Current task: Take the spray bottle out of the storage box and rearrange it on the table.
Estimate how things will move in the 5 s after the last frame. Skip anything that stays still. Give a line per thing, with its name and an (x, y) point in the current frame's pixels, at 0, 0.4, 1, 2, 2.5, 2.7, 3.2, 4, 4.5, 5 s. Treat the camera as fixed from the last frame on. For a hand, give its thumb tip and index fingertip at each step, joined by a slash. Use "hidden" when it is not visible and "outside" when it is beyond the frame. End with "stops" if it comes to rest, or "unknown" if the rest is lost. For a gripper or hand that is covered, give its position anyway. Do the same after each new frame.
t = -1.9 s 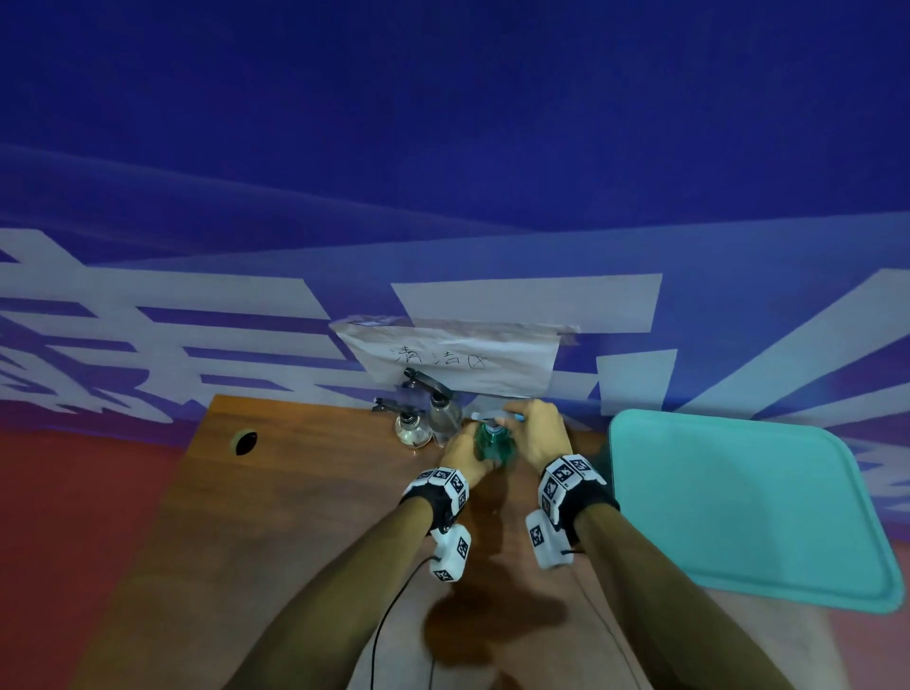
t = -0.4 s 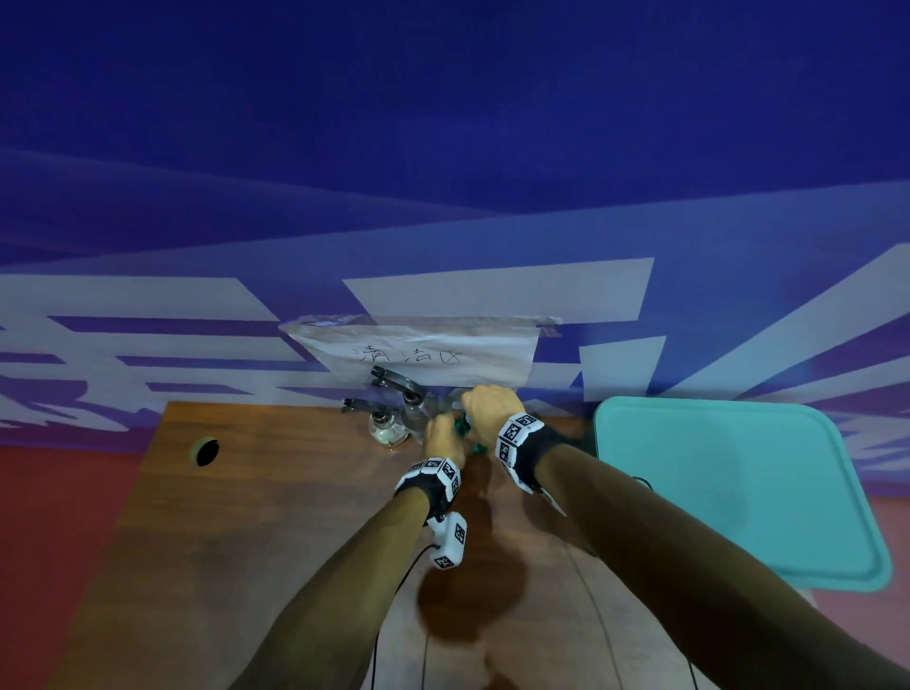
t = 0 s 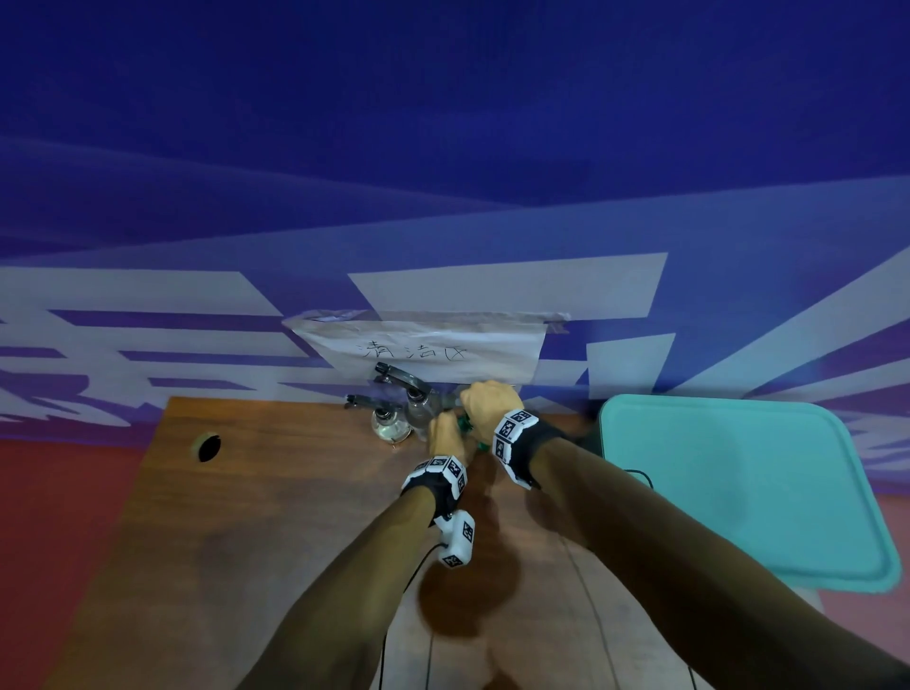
left hand: (471, 436)/(472, 428) (471, 438)/(458, 426) (474, 441)/(465, 427) (467, 435)/(465, 426) (468, 434)/(467, 421) (467, 437)/(465, 420) (474, 445)/(473, 419) (407, 428)/(396, 408) (417, 418)/(407, 390) (414, 421)/(416, 403)
right hand: (476, 421)/(474, 405) (476, 414)/(473, 407) (473, 425)/(474, 409) (472, 418)/(474, 407) (471, 417)/(476, 406) (470, 418)/(475, 406) (476, 416)/(481, 386) (422, 428)/(435, 416) (410, 407)/(416, 381) (422, 402)/(413, 385)

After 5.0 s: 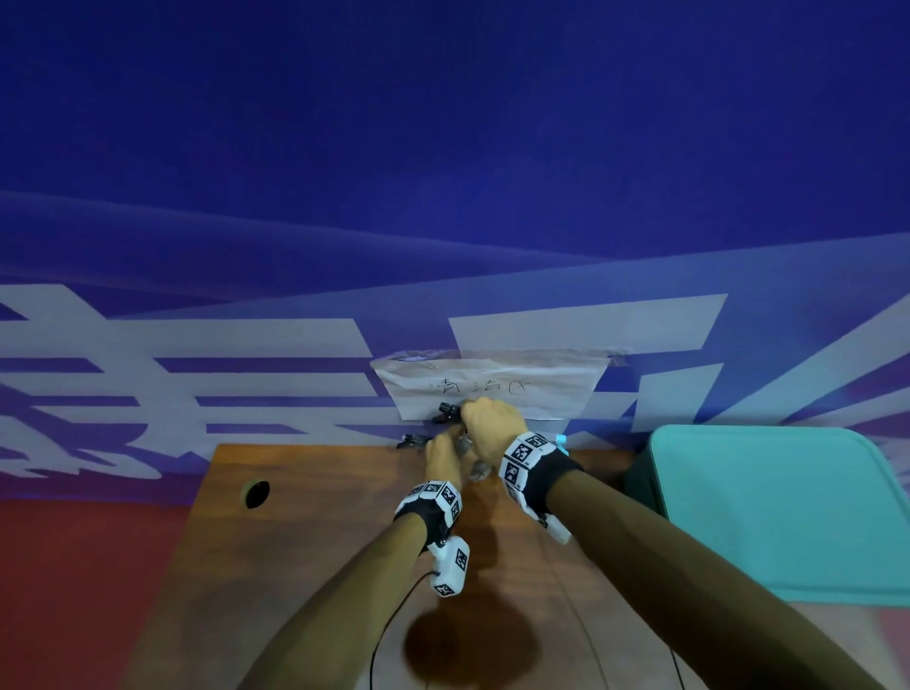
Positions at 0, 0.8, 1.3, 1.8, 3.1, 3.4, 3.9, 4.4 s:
tall grey spray bottle with black trigger: (468, 444) (459, 439) (460, 438) (460, 438) (468, 440) (477, 444) (479, 459) (479, 433)
left hand: (471, 457)/(470, 439) (462, 446)/(468, 452) (460, 445)/(484, 449) (470, 448)/(466, 442) (465, 455)/(471, 444) (473, 457)/(479, 440) (442, 477)/(446, 461) (425, 507)/(418, 497)
right hand: (483, 436)/(473, 420) (466, 434)/(470, 417) (466, 438)/(476, 414) (469, 439)/(476, 415) (476, 438)/(479, 421) (485, 445)/(487, 425) (491, 438)/(497, 427) (466, 481)/(469, 466)

